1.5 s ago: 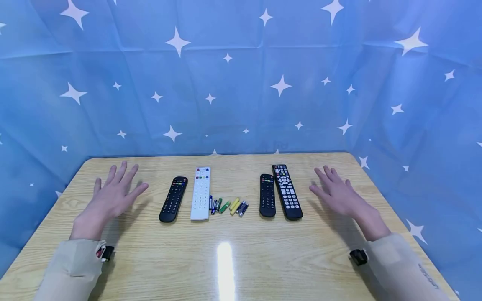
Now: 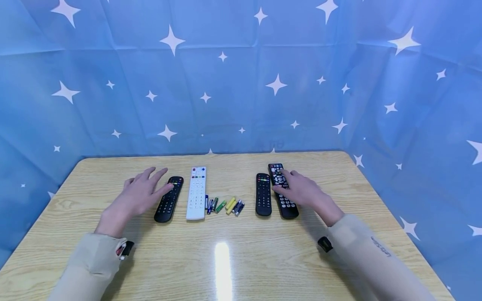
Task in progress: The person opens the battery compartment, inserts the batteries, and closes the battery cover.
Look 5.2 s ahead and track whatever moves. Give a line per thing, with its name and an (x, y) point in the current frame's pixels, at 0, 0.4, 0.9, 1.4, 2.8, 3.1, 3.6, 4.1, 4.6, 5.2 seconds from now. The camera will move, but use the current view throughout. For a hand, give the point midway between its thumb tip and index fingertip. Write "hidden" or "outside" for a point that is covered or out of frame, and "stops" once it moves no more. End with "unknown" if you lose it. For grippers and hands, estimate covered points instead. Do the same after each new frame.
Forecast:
long black remote control: (282, 191) (282, 191) (284, 191) (282, 184) (262, 176) (259, 177) (251, 178) (247, 177) stops
left hand: (175, 177) (180, 178) (185, 180) (189, 184) (225, 196) (234, 195) (245, 193) (250, 190) stops
right hand: (284, 178) (283, 178) (285, 177) (286, 169) (269, 163) (265, 164) (259, 164) stops

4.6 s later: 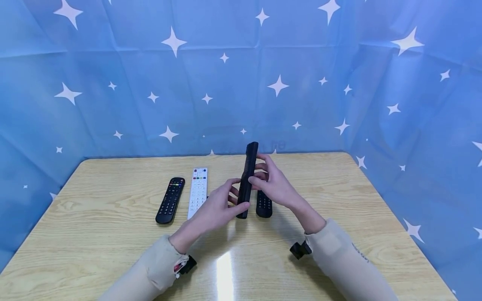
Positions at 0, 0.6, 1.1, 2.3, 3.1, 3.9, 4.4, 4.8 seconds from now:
long black remote control: (247, 180) (248, 179) (250, 179) (248, 183) (250, 182) (254, 182) stops
black battery cover: hidden (240, 200) (242, 197) (240, 201) (232, 199) (223, 218) (221, 227) (220, 229)
left hand: (252, 192) (250, 193) (253, 193) (250, 198) (243, 196) (232, 218) (229, 230) (229, 233)
right hand: (257, 165) (259, 162) (261, 159) (257, 164) (261, 163) (266, 162) (269, 159) (271, 158)

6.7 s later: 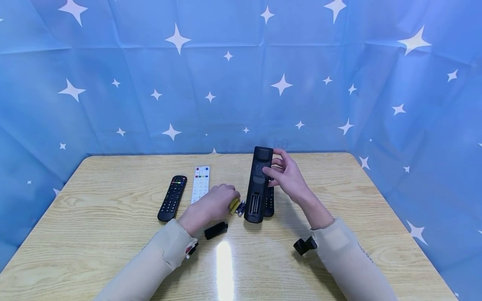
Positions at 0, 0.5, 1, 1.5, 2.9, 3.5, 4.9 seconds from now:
yellow battery: (234, 202) (233, 203) (236, 201) (243, 207) (250, 208) (250, 206) (252, 204)
left hand: (238, 205) (237, 207) (241, 202) (249, 209) (258, 208) (257, 213) (255, 195)

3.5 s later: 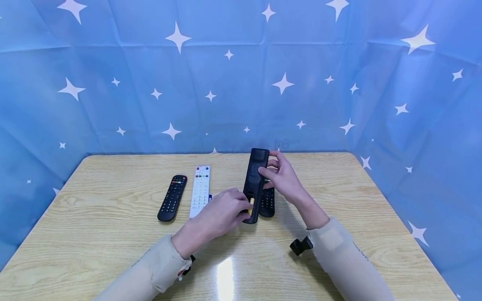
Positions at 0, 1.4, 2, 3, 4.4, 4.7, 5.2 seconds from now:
left hand: (257, 213) (255, 195) (255, 195) (247, 195) (241, 207) (240, 204) (242, 203)

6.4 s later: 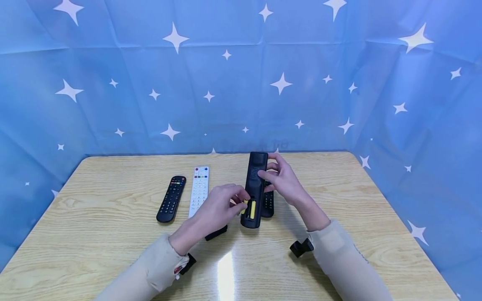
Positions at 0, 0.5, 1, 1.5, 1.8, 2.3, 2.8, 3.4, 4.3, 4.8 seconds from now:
long black remote control: (255, 190) (253, 190) (251, 189) (250, 189) (250, 189) (249, 187) (248, 186) stops
left hand: (253, 204) (255, 204) (254, 204) (253, 201) (252, 195) (251, 191) stops
right hand: (267, 164) (264, 164) (263, 164) (262, 162) (262, 162) (262, 161) stops

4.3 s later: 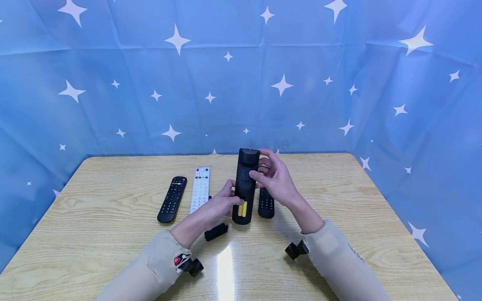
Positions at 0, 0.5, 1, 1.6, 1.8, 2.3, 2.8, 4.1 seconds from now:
left hand: (250, 195) (250, 191) (252, 194) (251, 198) (248, 200) (239, 218) (230, 229) (236, 228)
right hand: (258, 161) (260, 160) (261, 160) (261, 161) (263, 161) (267, 160) (268, 160) (265, 163)

